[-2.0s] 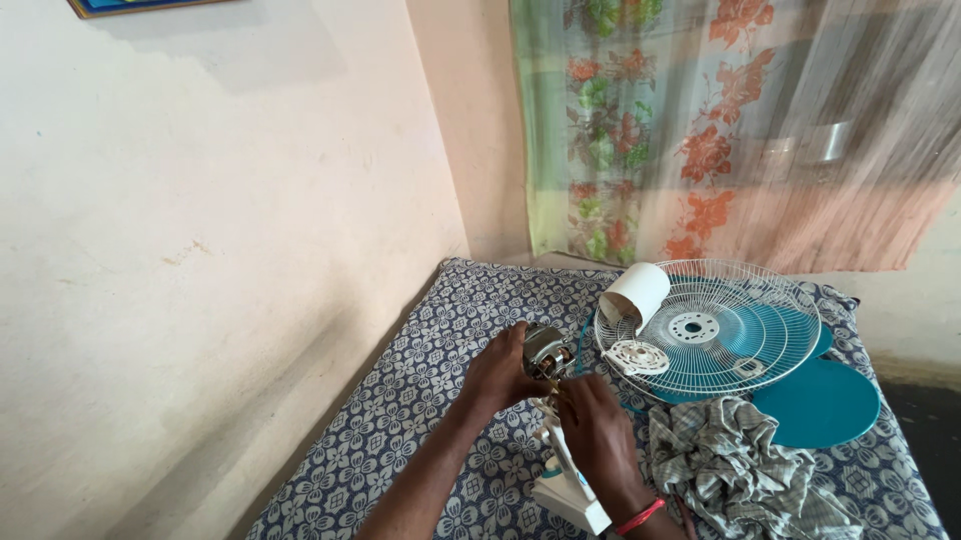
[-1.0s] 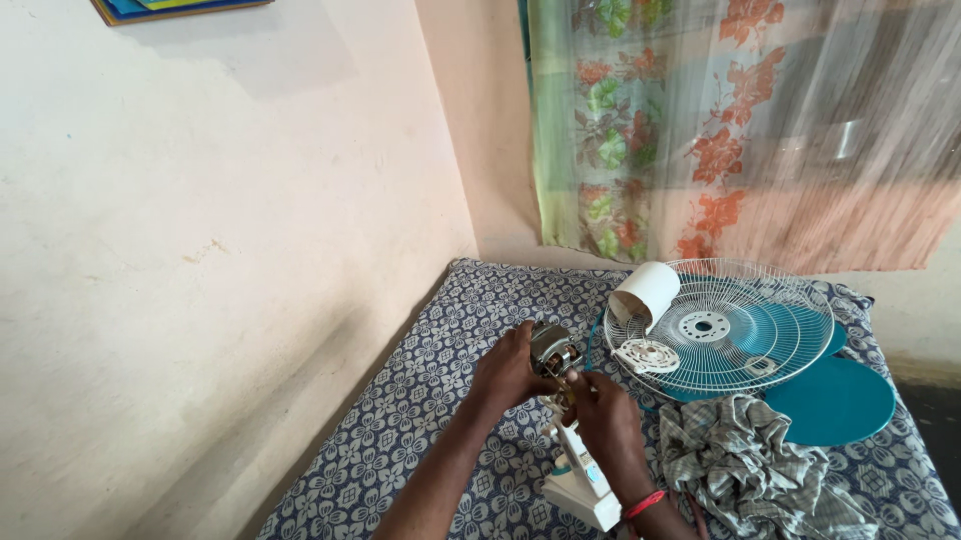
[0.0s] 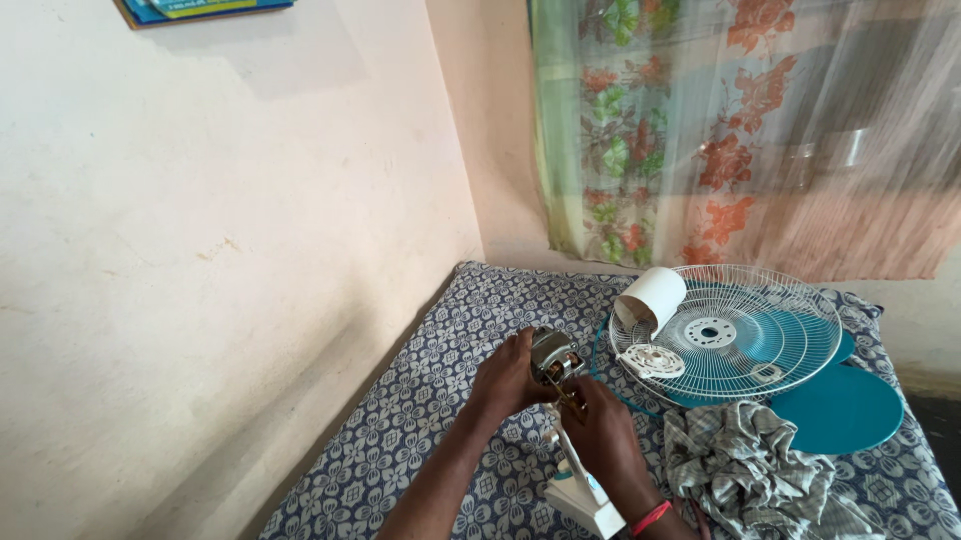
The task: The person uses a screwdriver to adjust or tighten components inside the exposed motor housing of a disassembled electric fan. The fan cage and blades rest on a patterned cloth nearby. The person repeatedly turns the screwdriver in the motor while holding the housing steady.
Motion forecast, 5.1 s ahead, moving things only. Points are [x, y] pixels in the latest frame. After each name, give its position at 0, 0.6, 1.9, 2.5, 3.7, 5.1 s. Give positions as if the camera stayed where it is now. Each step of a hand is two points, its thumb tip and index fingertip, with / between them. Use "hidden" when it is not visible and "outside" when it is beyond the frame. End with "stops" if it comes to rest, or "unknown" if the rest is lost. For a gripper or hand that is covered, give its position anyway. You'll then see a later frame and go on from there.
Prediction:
fan motor on white base: [569, 415] [570, 415] [565, 421] [562, 424] [551, 408] [554, 406]
yellow-handled screwdriver: hidden hidden hidden [638, 394] [553, 404] [578, 400]
left hand: [562, 404]/[529, 328] [573, 398]/[525, 329] [545, 376]/[513, 349] [548, 378]/[507, 359] [543, 364]/[494, 339] [554, 366]/[507, 341]
right hand: [564, 403]/[567, 391] [570, 388]/[562, 408] [653, 481]/[650, 469] [626, 410]/[624, 403] [542, 408]/[541, 398] [547, 400]/[551, 391]

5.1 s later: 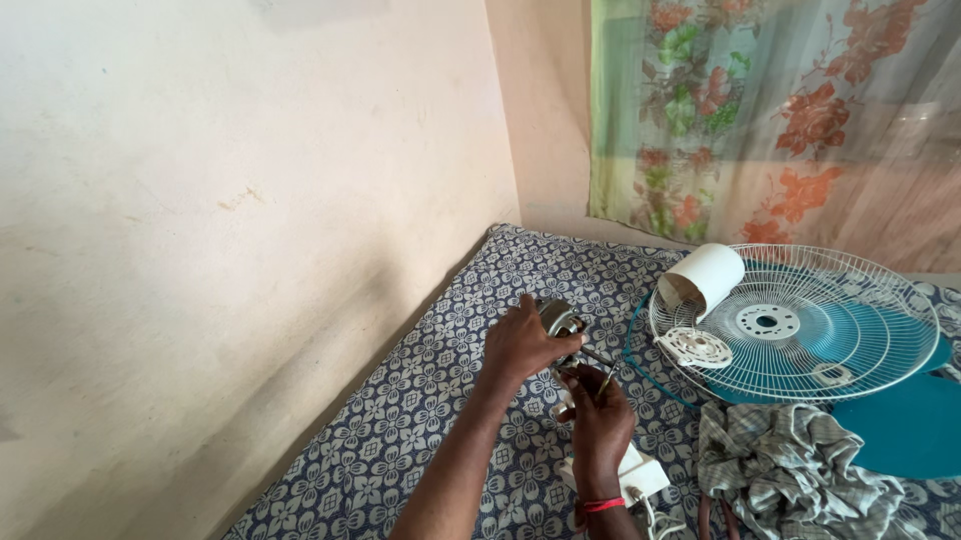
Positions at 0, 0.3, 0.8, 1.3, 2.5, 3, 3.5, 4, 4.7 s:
yellow-handled screwdriver: [605, 382] [597, 385] [592, 374] [582, 373] [573, 374] [670, 428] [646, 411] [610, 401] [617, 402]
right hand: [570, 379]/[576, 370] [575, 383]/[576, 379] [582, 376]/[586, 379] [571, 379]/[580, 382] [563, 376]/[576, 379] [668, 386]/[670, 386] [645, 396]/[639, 402] [620, 415]/[619, 407] [620, 414]/[624, 402]

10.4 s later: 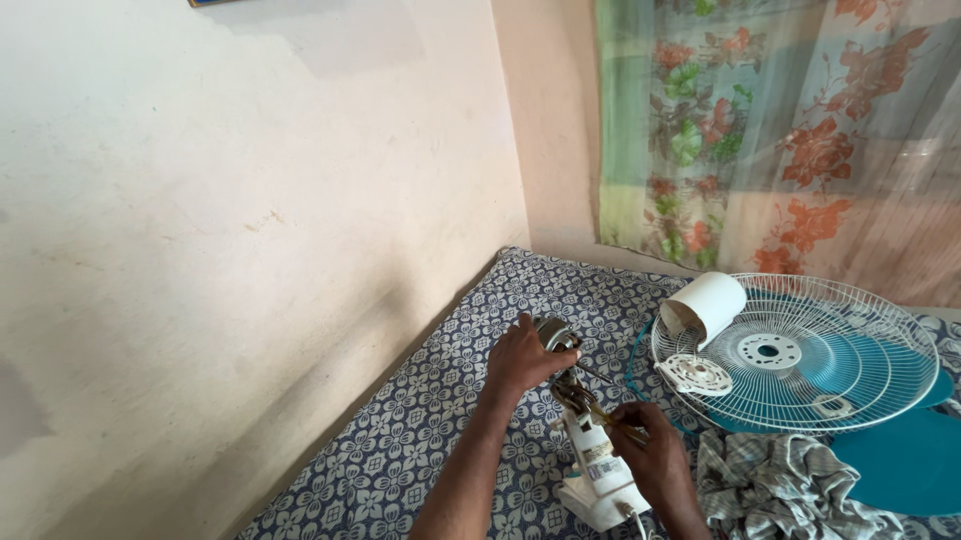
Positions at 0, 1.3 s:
right hand: [606, 426]/[616, 415] [624, 412]/[624, 411]

